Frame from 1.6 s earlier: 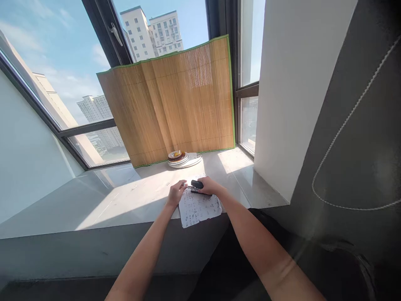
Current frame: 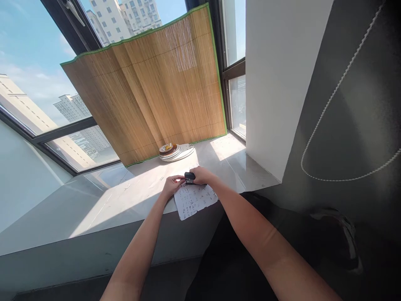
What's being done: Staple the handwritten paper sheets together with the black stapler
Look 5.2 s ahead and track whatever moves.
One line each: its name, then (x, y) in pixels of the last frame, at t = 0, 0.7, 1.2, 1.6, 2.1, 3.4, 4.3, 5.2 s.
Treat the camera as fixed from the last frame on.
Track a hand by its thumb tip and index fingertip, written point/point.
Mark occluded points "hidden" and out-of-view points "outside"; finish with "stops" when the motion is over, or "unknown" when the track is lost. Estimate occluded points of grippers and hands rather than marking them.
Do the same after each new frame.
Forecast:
black stapler: (191, 178) (191, 179) (190, 178) (191, 179) (190, 179) (191, 177) (194, 177) (199, 175)
small strip of metal staples: (183, 180) (184, 180) (179, 175) (182, 178) (184, 180) (183, 180) hidden (187, 165)
left hand: (186, 180)/(186, 179) (186, 180)/(186, 180) (179, 175)/(181, 176) (183, 177)/(183, 176) (187, 179)/(187, 179) (183, 179)/(183, 179) (162, 177)/(163, 177) (188, 166)/(189, 164)
right hand: (192, 182)/(191, 178) (193, 182)/(192, 179) (195, 181)/(191, 177) (194, 181)/(191, 178) (194, 182)/(191, 178) (195, 180)/(192, 177) (195, 181)/(194, 176) (184, 166)/(186, 166)

